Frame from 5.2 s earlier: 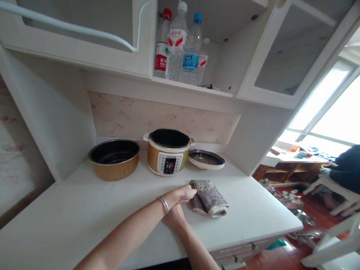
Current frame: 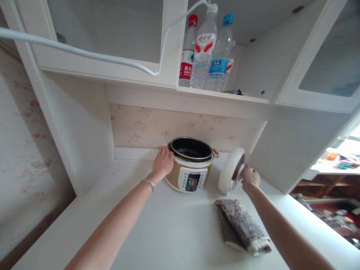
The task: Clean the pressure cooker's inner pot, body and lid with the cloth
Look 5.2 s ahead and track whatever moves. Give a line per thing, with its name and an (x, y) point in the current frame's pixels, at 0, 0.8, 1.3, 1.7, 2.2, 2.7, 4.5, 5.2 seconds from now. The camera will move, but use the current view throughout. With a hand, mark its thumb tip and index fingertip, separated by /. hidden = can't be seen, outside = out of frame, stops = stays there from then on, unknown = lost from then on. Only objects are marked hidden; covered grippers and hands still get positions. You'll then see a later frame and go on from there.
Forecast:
gray patterned cloth: (241, 226) (241, 226) (241, 226) (241, 226) (241, 226) (241, 226) hidden (196, 145)
left hand: (172, 153)/(168, 148) (166, 154)/(167, 148) (166, 155)/(166, 147) (166, 155)/(167, 148) (166, 154)/(166, 148) (166, 156)/(167, 148) (165, 158)/(168, 148) (164, 163)/(168, 149)

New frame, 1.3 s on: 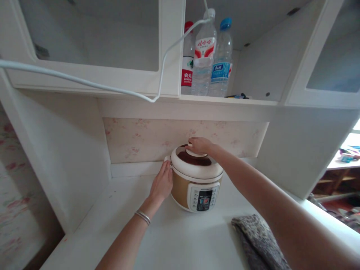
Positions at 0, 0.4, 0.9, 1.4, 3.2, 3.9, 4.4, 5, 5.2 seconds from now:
gray patterned cloth: (260, 243) (260, 243) (260, 243) (260, 243) hidden (202, 155) (175, 150) (198, 132) (192, 143)
left hand: (171, 171)/(170, 162) (171, 171)/(171, 163) (171, 171)/(170, 163) (171, 172)/(171, 163) (170, 175)/(172, 162) (169, 181)/(172, 164) (167, 182)/(173, 164) (166, 183)/(171, 163) (165, 178)/(171, 163)
right hand: (185, 147)/(189, 145) (185, 147)/(189, 144) (188, 150)/(188, 147) (220, 213)/(210, 202) unknown

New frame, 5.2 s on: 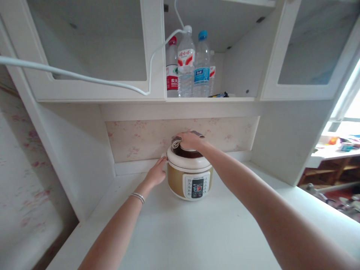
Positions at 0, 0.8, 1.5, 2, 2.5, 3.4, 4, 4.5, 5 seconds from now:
gray patterned cloth: (186, 139) (190, 135) (206, 148) (202, 138) (207, 144) (196, 135) (194, 148) (221, 149) (209, 153)
left hand: (162, 170)/(167, 157) (189, 139)/(186, 134) (210, 162)/(210, 150) (208, 134)/(202, 134) (221, 153)/(213, 151) (197, 134)/(195, 131) (186, 153)/(185, 143) (221, 149)/(221, 145) unknown
right hand: (182, 142)/(177, 136) (226, 182)/(224, 179) (217, 191)/(214, 189) (218, 192)/(215, 190) (219, 192)/(216, 192) (219, 193)/(215, 194) (218, 192)/(214, 194) (219, 194)/(215, 196) (220, 194)/(217, 197)

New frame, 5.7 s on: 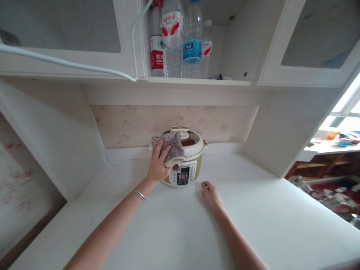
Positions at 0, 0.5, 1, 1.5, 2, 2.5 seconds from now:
gray patterned cloth: (169, 148) (173, 177) (175, 184) (192, 160) (205, 159) hidden
left hand: (172, 164)/(171, 149) (171, 197)/(177, 184) (171, 202)/(177, 189) (197, 182)/(203, 168) (189, 202)/(192, 186) (149, 162)/(151, 159)
right hand: (203, 184)/(201, 185) (193, 187)/(193, 179) (185, 186)/(184, 177) (205, 162)/(205, 153) (210, 153)/(211, 149) unknown

